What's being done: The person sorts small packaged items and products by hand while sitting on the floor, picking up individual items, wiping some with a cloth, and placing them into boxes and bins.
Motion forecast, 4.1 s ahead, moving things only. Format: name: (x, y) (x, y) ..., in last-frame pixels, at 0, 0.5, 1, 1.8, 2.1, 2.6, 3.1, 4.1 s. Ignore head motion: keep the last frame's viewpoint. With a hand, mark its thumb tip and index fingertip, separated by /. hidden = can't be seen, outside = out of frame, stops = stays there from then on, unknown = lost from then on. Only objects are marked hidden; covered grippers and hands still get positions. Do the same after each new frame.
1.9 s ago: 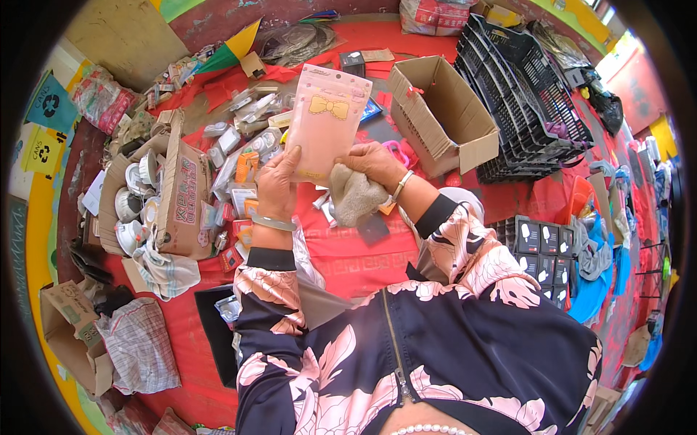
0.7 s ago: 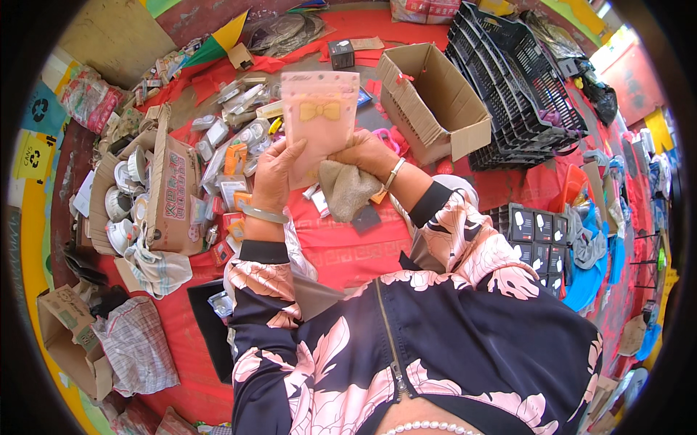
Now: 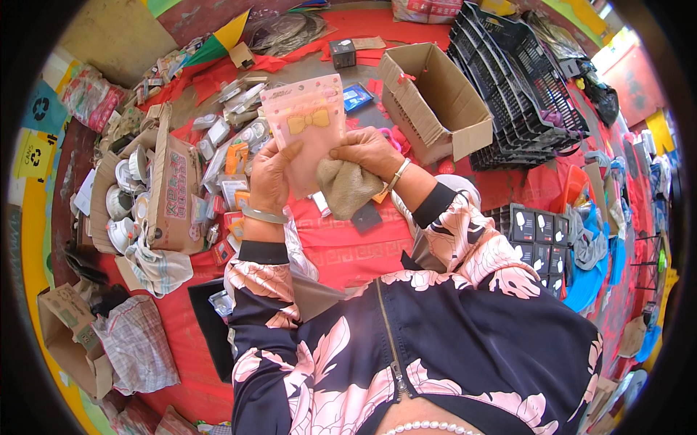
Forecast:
pink packet with yellow bow: (308, 130) (289, 141) (293, 136) (297, 112) (425, 61) (567, 198) (549, 181) hidden
grey wiping cloth: (347, 189) (348, 202) (344, 199) (344, 194) (401, 156) (544, 218) (514, 184) (597, 203)
left hand: (294, 142)/(297, 131) (266, 138)/(272, 125) (274, 136)/(283, 128) (309, 147)/(306, 140) (262, 152)/(273, 152) (297, 151)/(303, 155) (307, 160)/(309, 167) (320, 171)/(322, 179)
right hand: (332, 154)/(327, 153) (324, 173)/(319, 170) (325, 166)/(322, 164) (330, 160)/(328, 159) (426, 115)/(421, 117) (564, 206)/(559, 208) (539, 182)/(536, 185) (600, 202)/(596, 200)

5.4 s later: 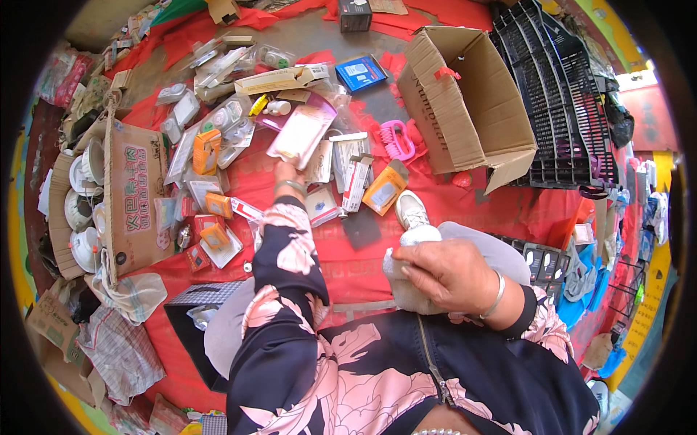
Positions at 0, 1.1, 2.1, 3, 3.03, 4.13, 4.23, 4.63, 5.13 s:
grey wiping cloth: (411, 274) (334, 210) (401, 161) (359, 193) (361, 187) (309, 231) (305, 237) (346, 234) (411, 195)
pink packet with printed back: (301, 135) (339, 272) (369, 261) (372, 278) (372, 277) hidden hidden (281, 239) (347, 183)
left hand: (295, 153)/(294, 149) (352, 292)/(349, 232) (390, 273)/(383, 234) (367, 272)/(371, 242) (367, 271)/(372, 241) (316, 258)/(343, 217) (279, 264)/(318, 222) (267, 241)/(322, 210) (286, 201)/(345, 162)
right hand: (409, 273)/(403, 257) (360, 233)/(367, 198) (394, 180)/(386, 162) (379, 212)/(386, 183) (382, 208)/(389, 181) (332, 253)/(337, 210) (327, 253)/(325, 207) (340, 269)/(310, 245) (396, 236)/(389, 193)

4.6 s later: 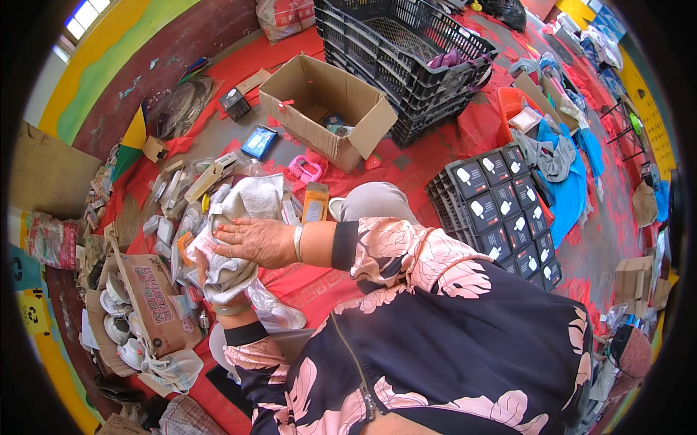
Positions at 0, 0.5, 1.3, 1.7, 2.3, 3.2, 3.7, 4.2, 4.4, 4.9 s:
grey wiping cloth: (234, 234) (258, 194) (219, 183) (216, 220) (235, 183) (233, 186) (228, 206) (272, 121) (263, 156) (224, 174)
pink packet with printed back: (200, 248) (214, 208) (224, 247) (237, 261) (242, 239) (235, 237) (258, 256) (238, 240) (208, 236) (241, 235)
left hand: (196, 253)/(217, 228) (190, 227)/(213, 200) (210, 236)/(205, 217) (219, 258)/(215, 231) (206, 254)/(208, 235) (180, 248)/(173, 231) (255, 245)/(251, 229) (235, 252)/(235, 240) (208, 245)/(207, 236) (232, 224)/(237, 216)
right hand: (247, 257)/(216, 246) (266, 221)/(240, 200) (233, 236)/(212, 189) (219, 230)/(217, 216) (241, 186)/(252, 179) (235, 184)/(231, 179) (235, 203)/(237, 190) (273, 105)/(275, 112) (264, 123)/(250, 143) (234, 174)/(239, 178)

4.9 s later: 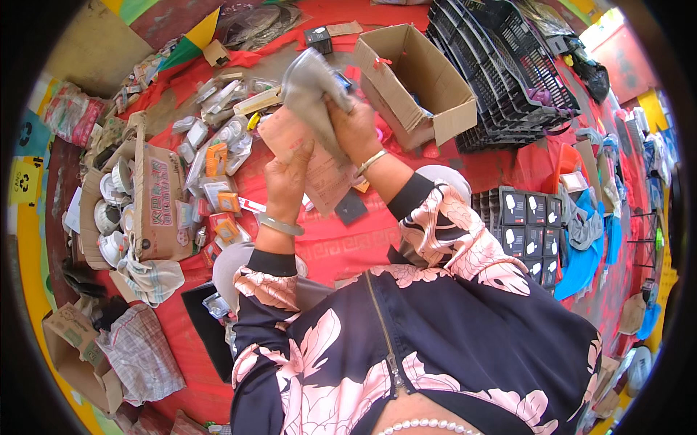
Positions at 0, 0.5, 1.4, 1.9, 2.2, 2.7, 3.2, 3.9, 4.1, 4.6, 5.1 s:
grey wiping cloth: (314, 92) (287, 146) (287, 156) (341, 126) (300, 153) (319, 177) (317, 177) (336, 126) (335, 116) (315, 132) (309, 151)
pink packet with printed back: (308, 161) (278, 151) (260, 151) (233, 160) (277, 176) (145, 313) (259, 400) outside outside outside outside
left hand: (306, 146)/(311, 141) (271, 151)/(281, 148) (247, 153)/(259, 141) (213, 158)/(231, 154) (261, 176)/(279, 173) (165, 314)/(167, 294) (265, 395)/(262, 391) outside outside outside outside
right hand: (326, 98)/(327, 104) (296, 141)/(290, 139) (293, 152)/(290, 146) (348, 97)/(339, 109) (307, 159)/(303, 154) (319, 132)/(317, 137) (305, 137)/(302, 141) (312, 101)/(329, 95) (308, 90)/(326, 77) (289, 113)/(306, 100) (284, 131)/(295, 121)

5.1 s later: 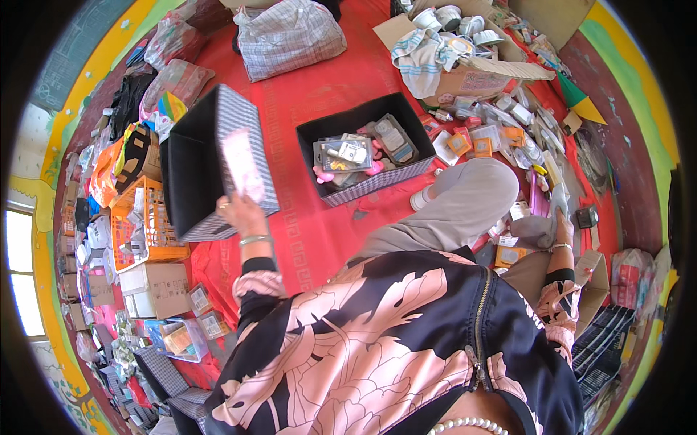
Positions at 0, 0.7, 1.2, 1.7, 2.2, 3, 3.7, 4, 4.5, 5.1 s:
grey wiping cloth: (539, 225) (539, 228) (540, 237) (586, 302) outside (599, 311) (574, 244) (570, 243) (569, 235) (549, 224)
pink packet with printed back: (243, 166) (255, 196) (246, 173) hidden hidden hidden hidden hidden hidden hidden
houndstooth fabric bin with black lining: (216, 163) (251, 176) (253, 171) (273, 169) hidden hidden (271, 143) stops
small orange product box: (513, 137) (513, 137) (513, 137) (513, 137) (513, 137) (513, 137) (513, 137) (515, 138) (544, 182) (570, 196)
left hand: (242, 197)/(238, 193) (245, 208)/(243, 207) (237, 186)/(224, 189) (307, 163)/(294, 163) (351, 125)/(342, 118) (562, 127)/(560, 129) (507, 141)/(495, 151) (507, 126)/(502, 132) (532, 169)/(534, 175) (551, 166)/(546, 175)
right hand: (557, 207)/(557, 212) (559, 210)/(555, 212) (558, 219)/(561, 223) (606, 314)/(601, 308) outside (614, 326)/(616, 321) (594, 252)/(590, 244) (590, 249)/(583, 241) (580, 244)/(582, 234) (549, 207)/(564, 195)

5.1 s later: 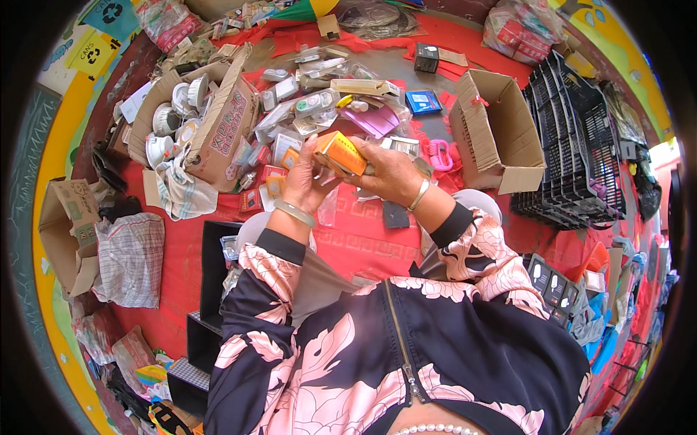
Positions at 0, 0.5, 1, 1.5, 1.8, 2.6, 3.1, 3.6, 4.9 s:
grey wiping cloth: (370, 187) (359, 171) (355, 176) (371, 188) (370, 193) (377, 187) (383, 190) (382, 188) (366, 186)
small orange product box: (341, 154) (331, 137) (329, 140) (340, 146) (342, 149) (343, 148) (346, 151) (345, 149) (334, 145)
left hand: (309, 140)/(324, 141) (302, 139)/(320, 131) (309, 140)/(331, 136) (329, 144)/(326, 133) (331, 148)/(325, 137) (340, 151)/(331, 139) (347, 151)/(334, 142) (336, 148)/(329, 141) (299, 140)/(313, 137)
right hand: (348, 178)/(349, 141) (357, 136)/(350, 140) (345, 144)/(343, 138) (346, 151)/(343, 126) (354, 152)/(341, 129) (357, 155)/(350, 132) (356, 155)/(356, 135) (364, 145)/(361, 131) (358, 138)/(351, 120)

